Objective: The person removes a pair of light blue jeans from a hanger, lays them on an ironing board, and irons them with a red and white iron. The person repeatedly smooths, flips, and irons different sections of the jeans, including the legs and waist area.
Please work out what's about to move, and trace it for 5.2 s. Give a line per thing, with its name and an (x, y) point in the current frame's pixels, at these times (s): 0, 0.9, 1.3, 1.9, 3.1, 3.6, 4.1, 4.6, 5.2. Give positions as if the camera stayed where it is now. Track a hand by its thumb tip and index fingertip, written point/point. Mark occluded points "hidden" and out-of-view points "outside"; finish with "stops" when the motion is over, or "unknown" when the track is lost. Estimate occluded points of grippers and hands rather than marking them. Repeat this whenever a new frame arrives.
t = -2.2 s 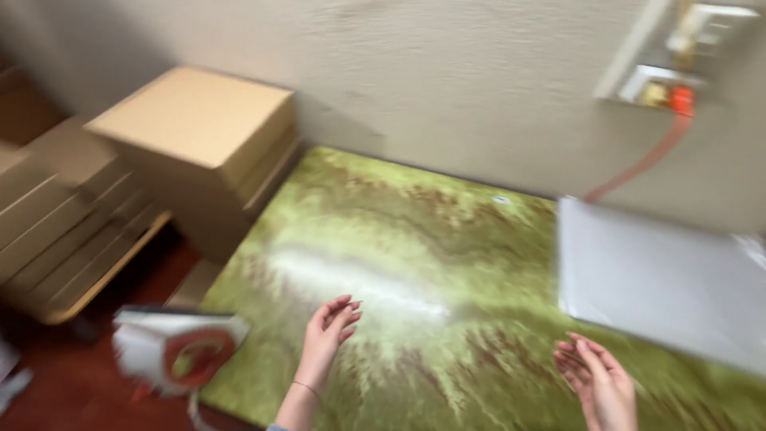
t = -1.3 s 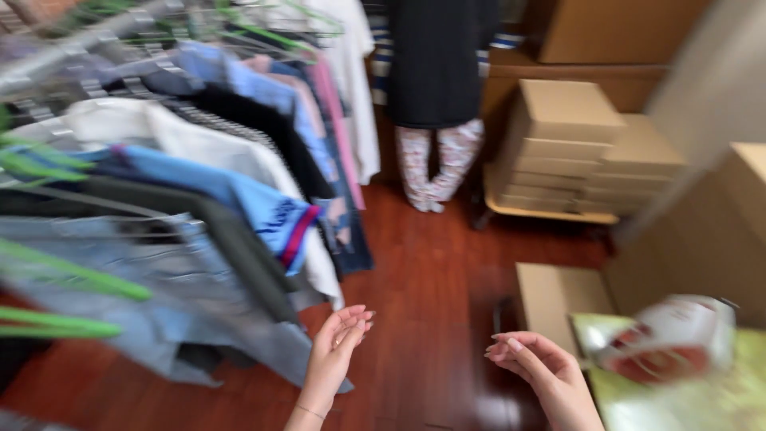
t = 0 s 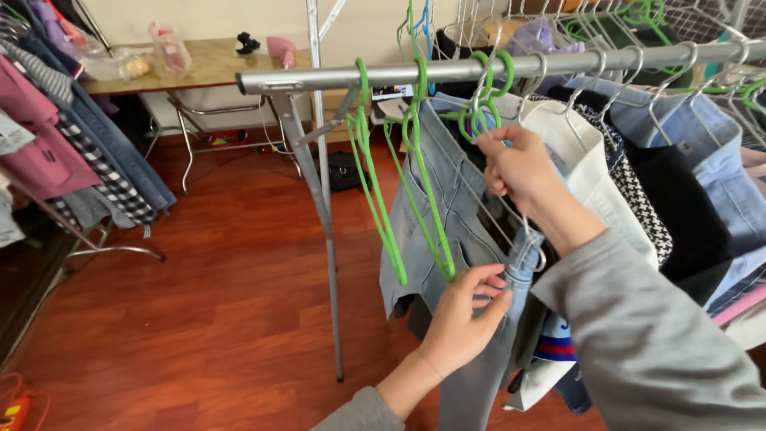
light blue jeans: (461, 245) (451, 293) (425, 315) (393, 339) (325, 421) outside outside outside outside
silver wire hanger: (491, 180) (471, 230) (554, 212) (423, 177) stops
left hand: (508, 294)/(505, 270) (548, 353)/(519, 371) (474, 321)/(451, 347) (408, 327)/(371, 351) (245, 378)/(208, 371) (402, 408)/(378, 388) outside outside outside
right hand: (480, 140)/(491, 144) (466, 213)/(472, 218) (529, 167)/(537, 172) (528, 217)/(531, 214) outside outside outside outside outside

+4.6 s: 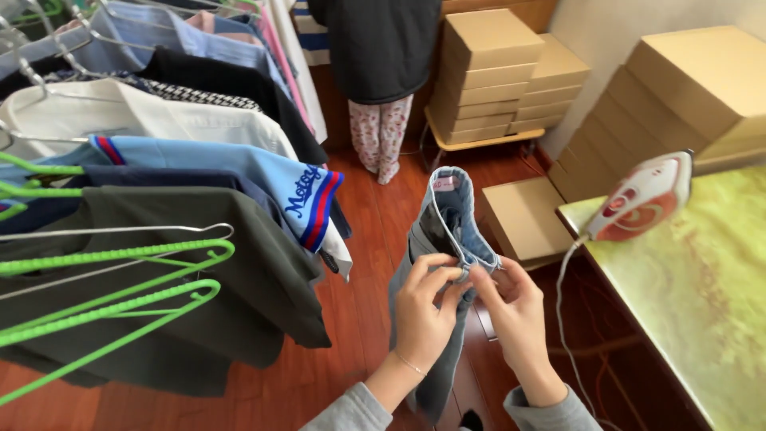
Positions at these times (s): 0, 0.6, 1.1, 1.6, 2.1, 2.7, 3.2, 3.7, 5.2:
light blue jeans: (440, 257) (491, 372) (577, 379) (605, 384) (653, 412) outside outside outside outside
left hand: (459, 278)/(463, 281) (513, 359)/(551, 288) (655, 391)/(646, 348) outside outside/(755, 241) outside (748, 190)/(725, 173) outside outside
right hand: (475, 269)/(476, 262) (523, 348)/(537, 309) outside outside outside outside outside outside outside

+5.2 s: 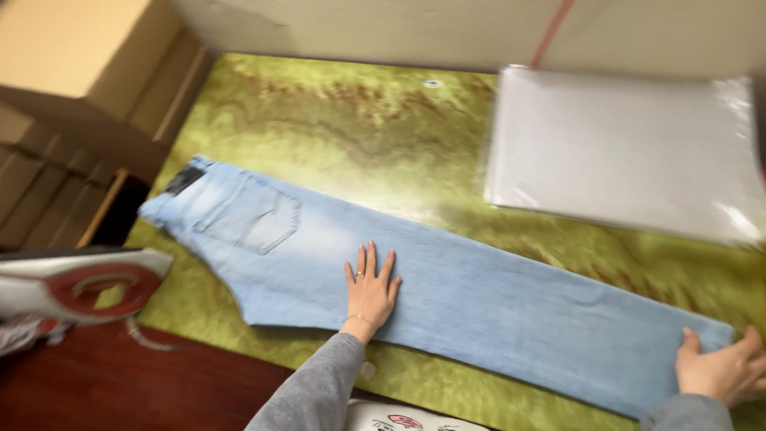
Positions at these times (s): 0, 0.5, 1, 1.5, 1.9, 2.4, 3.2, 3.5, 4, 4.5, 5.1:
light blue jeans: (419, 293) (407, 272) stops
left hand: (400, 278)/(392, 251) (310, 242)/(300, 216) (256, 199)/(245, 180) (299, 262)/(318, 225) (325, 293)/(356, 246) (403, 306)/(415, 274) (427, 308)/(422, 276) (316, 276)/(302, 253) (266, 230)/(242, 202) (282, 268)/(275, 238) (243, 270)/(250, 247)
right hand: (690, 332)/(754, 332) (441, 271)/(454, 243) (457, 272)/(464, 243) (334, 277)/(336, 252) (485, 281)/(493, 257) (575, 320)/(614, 307) (529, 323)/(546, 299) (384, 294)/(384, 259) (327, 248)/(344, 218) (316, 242)/(328, 213) (302, 275)/(302, 265)

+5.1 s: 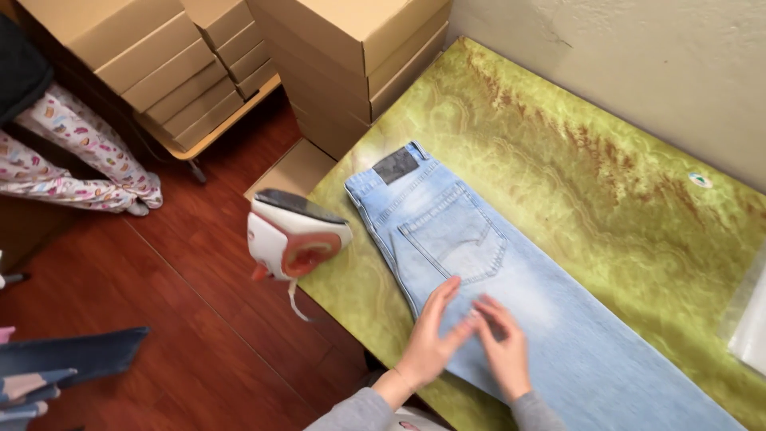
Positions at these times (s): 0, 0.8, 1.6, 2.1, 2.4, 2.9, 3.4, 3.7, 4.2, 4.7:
red and white iron: (297, 237) (297, 237) (299, 235) (312, 283) (393, 206) (445, 228) (607, 347) outside outside outside
left hand: (474, 318)/(458, 279) (432, 393)/(467, 348) (223, 301)/(234, 290) (291, 264)/(300, 259) (372, 248)/(375, 228) (396, 251)/(396, 218) (410, 252)/(383, 215) (407, 248)/(380, 213) (558, 366)/(540, 311) (557, 355)/(540, 307)
right hand: (474, 319)/(471, 305) (458, 401)/(457, 401) (278, 282)/(288, 266) (343, 269)/(341, 270) (402, 168)/(401, 187) (446, 199)/(445, 219) (608, 318)/(602, 332) (727, 415)/outside outside outside

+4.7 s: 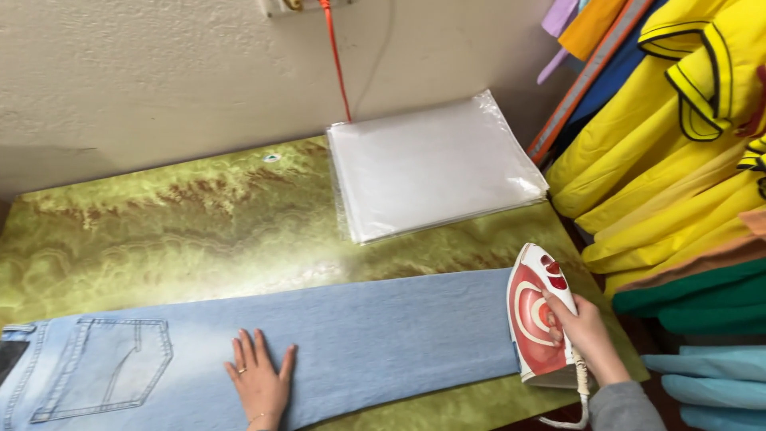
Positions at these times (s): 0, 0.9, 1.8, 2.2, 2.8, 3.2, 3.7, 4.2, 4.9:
red and white iron: (542, 314) (557, 318) (231, 376) (45, 415) outside outside outside outside (369, 354)
left hand: (293, 351)/(255, 332) (575, 328)/(557, 323) (302, 355)/(305, 351) (158, 380)/(170, 377) outside/(1, 402) outside outside outside/(66, 416) (168, 387)/(119, 387)
right hand: (543, 295)/(548, 307) (597, 302)/(565, 296) (356, 320)/(370, 296) (330, 324)/(349, 295) (343, 319)/(358, 295) (72, 371)/(89, 335) outside outside/(97, 382) (414, 354)/(440, 315)

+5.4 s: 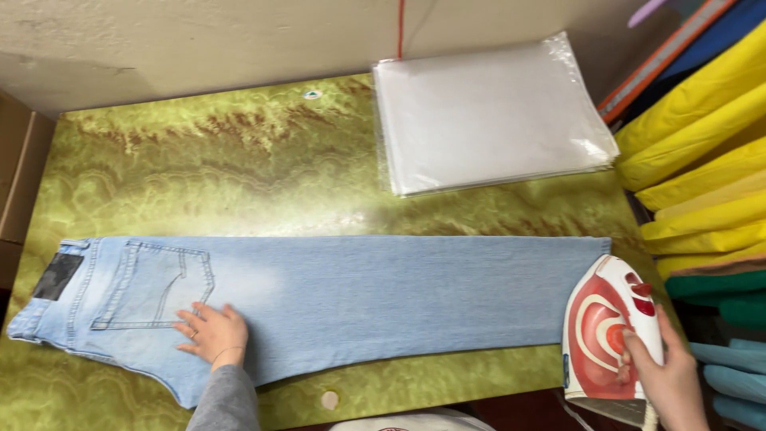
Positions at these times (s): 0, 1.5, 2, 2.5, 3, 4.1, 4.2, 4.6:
red and white iron: (610, 332) (356, 357) (57, 420) outside outside outside stops
left hand: (226, 307)/(193, 305) (409, 365)/(393, 337) (173, 388)/(177, 368) (3, 410)/(19, 388) outside outside outside (166, 294)/(161, 292)
right hand: (627, 334)/(659, 306) (432, 297)/(438, 277) (402, 297)/(426, 274) (405, 293)/(432, 274) (387, 300)/(404, 279) (387, 301)/(405, 282) (384, 302)/(403, 284) (465, 286)/(493, 268)

